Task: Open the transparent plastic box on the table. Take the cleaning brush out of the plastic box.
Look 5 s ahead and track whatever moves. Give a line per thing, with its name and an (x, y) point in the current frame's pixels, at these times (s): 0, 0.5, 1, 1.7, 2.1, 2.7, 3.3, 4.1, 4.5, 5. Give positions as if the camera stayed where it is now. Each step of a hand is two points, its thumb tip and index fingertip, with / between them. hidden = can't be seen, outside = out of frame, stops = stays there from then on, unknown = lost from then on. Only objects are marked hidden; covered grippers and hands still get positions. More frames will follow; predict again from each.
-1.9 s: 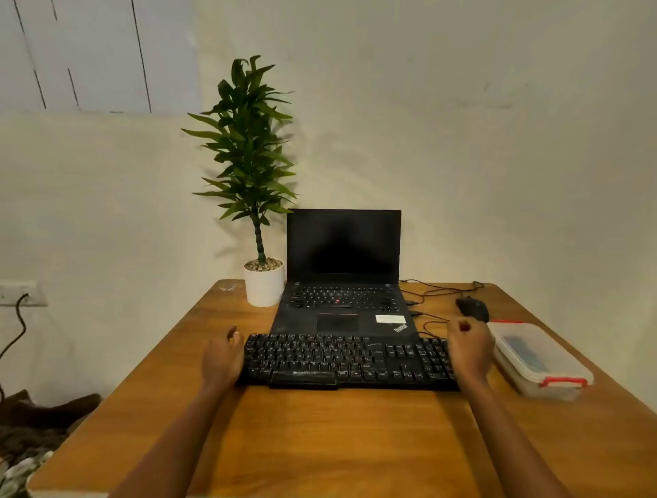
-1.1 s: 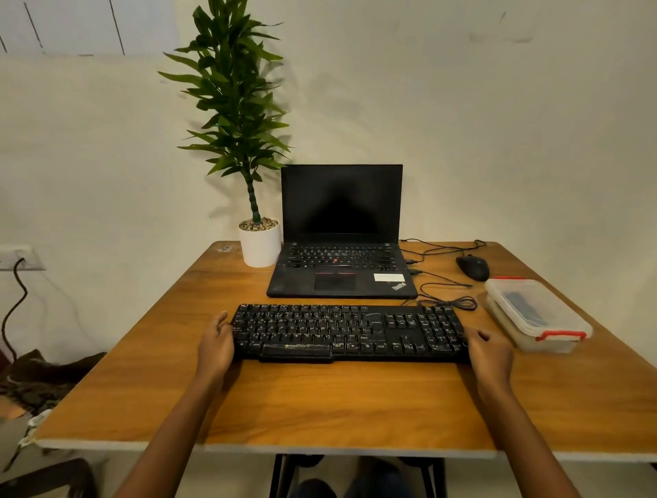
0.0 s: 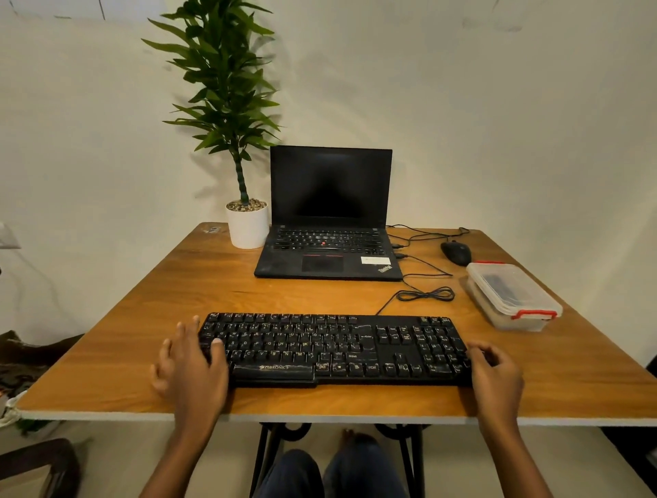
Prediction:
black external keyboard: (334, 348) (318, 347) stops
transparent plastic box lid: (512, 289) (512, 289) (517, 286) (519, 287) (512, 287) (510, 290) (511, 284) (572, 295) (562, 306) (564, 313)
left hand: (214, 342)/(197, 318) (451, 277)/(455, 270) (522, 300)/(520, 292) (527, 312)/(522, 292) (528, 311)/(522, 290) (529, 313)/(522, 293) (508, 328)/(476, 283) (510, 315)/(492, 288) (503, 312)/(489, 287) (482, 293)/(482, 286)
right hand: (473, 346)/(469, 335) (557, 317)/(551, 321) (541, 304)/(547, 312) (527, 254)/(519, 256) (499, 259)/(499, 265) (509, 254)/(508, 259) (485, 302)/(512, 286) (604, 300)/(590, 298) (595, 317)/(591, 327) (506, 278)/(508, 277)

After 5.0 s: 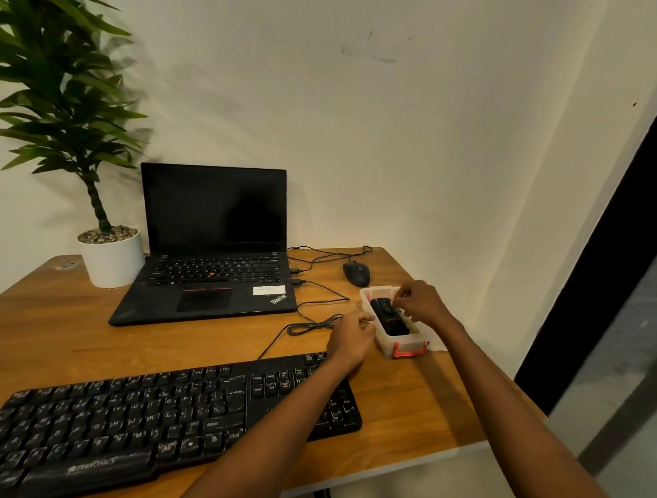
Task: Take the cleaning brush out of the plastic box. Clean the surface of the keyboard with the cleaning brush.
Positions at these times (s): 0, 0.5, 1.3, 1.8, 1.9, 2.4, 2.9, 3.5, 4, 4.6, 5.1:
black cleaning brush: (389, 316) (384, 306) (245, 384) (220, 427) (222, 429) (233, 425) (246, 407) (403, 398) (375, 380) (366, 380) (367, 383)
left hand: (369, 320)/(371, 312) (363, 321)/(375, 320) (225, 371)/(236, 361) (197, 419)/(202, 396) (202, 420)/(200, 397) (216, 425)/(225, 397) (224, 410)/(233, 381) (306, 443)/(304, 406) (307, 443)/(295, 417) (307, 437)/(296, 421) (306, 437)/(297, 422)
right hand: (392, 301)/(395, 300) (375, 311)/(390, 298) (227, 411)/(254, 358) (223, 425)/(227, 409) (226, 426)/(230, 410) (227, 421)/(247, 410) (246, 403)/(264, 381) (412, 380)/(410, 379) (371, 354)/(386, 345) (356, 354)/(365, 343) (357, 360)/(361, 351)

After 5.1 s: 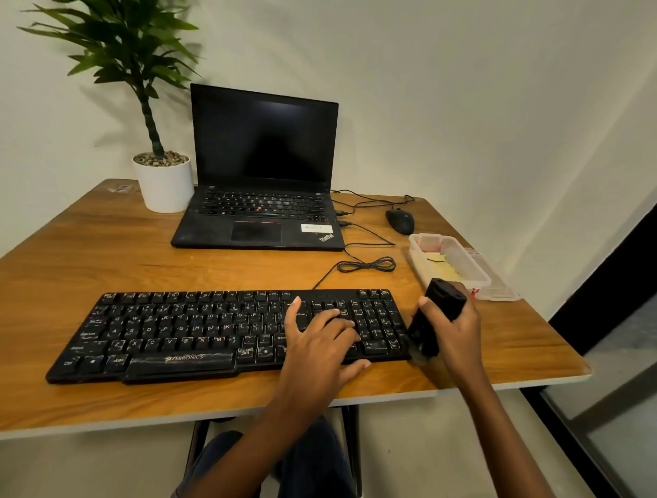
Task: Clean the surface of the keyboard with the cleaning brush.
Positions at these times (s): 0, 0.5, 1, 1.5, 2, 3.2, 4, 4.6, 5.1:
black cleaning brush: (434, 316) (431, 308) (414, 277) (411, 272) (409, 281) (403, 268) (396, 263) (410, 295) (397, 266)
right hand: (421, 296)/(429, 287) (429, 282)/(439, 276) (414, 257)/(425, 249) (410, 251)/(420, 243) (404, 261)/(412, 249) (396, 247)/(407, 241) (388, 243)/(401, 237) (401, 270)/(410, 259) (394, 244)/(404, 239)

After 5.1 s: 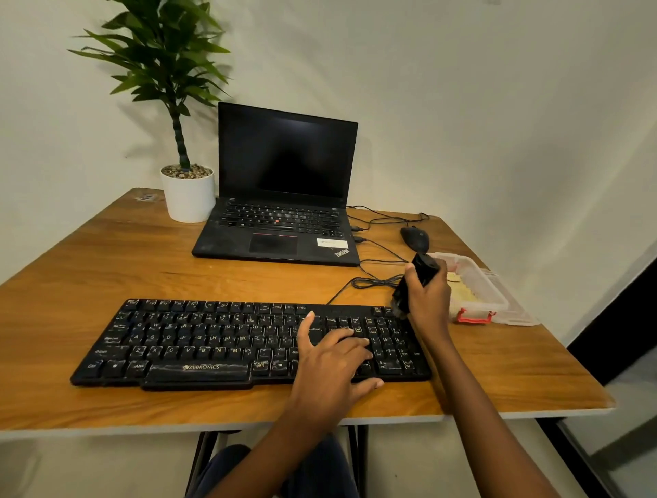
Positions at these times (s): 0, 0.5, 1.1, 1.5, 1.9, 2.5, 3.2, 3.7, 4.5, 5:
black cleaning brush: (413, 284) (446, 344) (430, 331) (434, 341) (435, 344) (432, 333) (426, 331) (431, 323) (421, 311) (425, 317)
right hand: (410, 263)/(421, 258) (440, 311)/(449, 304) (422, 310)/(433, 300) (421, 320)/(434, 310) (423, 315)/(435, 309) (429, 307)/(438, 297) (419, 302)/(424, 295) (427, 296)/(434, 286) (412, 293)/(420, 281) (420, 292)/(425, 280)

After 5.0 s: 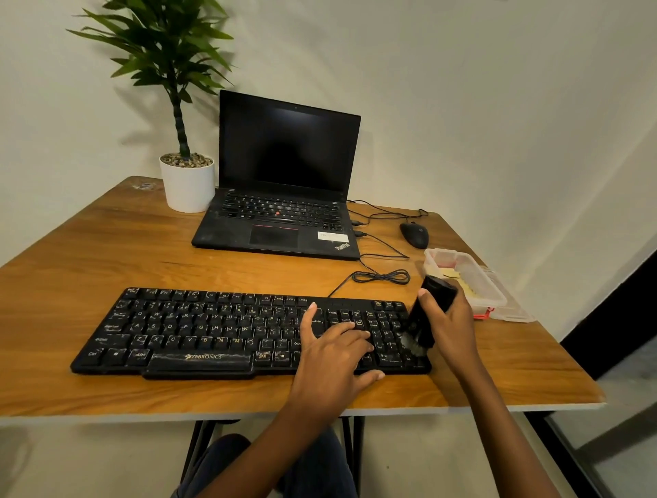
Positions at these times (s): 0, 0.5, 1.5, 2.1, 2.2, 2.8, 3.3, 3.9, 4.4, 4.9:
black cleaning brush: (426, 311) (422, 297) (415, 294) (413, 295) (417, 295) (403, 278) (404, 282) (400, 279) (414, 278) (408, 272)
right hand: (421, 286)/(427, 275) (418, 274)/(426, 266) (410, 268)/(416, 260) (410, 270)/(420, 261) (414, 270)/(423, 261) (399, 257)/(407, 251) (398, 259)/(404, 252) (395, 254)/(405, 248) (409, 257)/(423, 250) (399, 256)/(413, 245)

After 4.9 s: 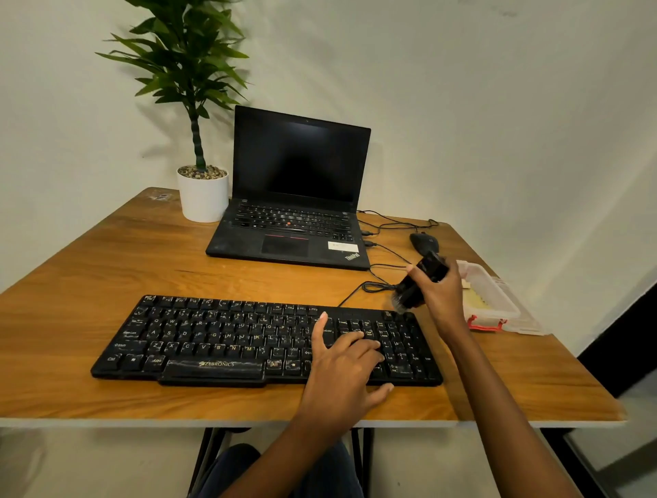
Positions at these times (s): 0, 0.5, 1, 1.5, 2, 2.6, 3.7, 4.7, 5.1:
black cleaning brush: (419, 282) (403, 287) (393, 286) (410, 293) (417, 299) (421, 308) (429, 328) (425, 313) (423, 319)
right hand: (410, 266)/(424, 255) (390, 272)/(402, 257) (379, 274)/(395, 259) (396, 281)/(413, 267) (404, 284)/(420, 270) (404, 292)/(419, 279) (412, 316)/(419, 317) (410, 302)/(415, 304) (404, 305)/(413, 301)

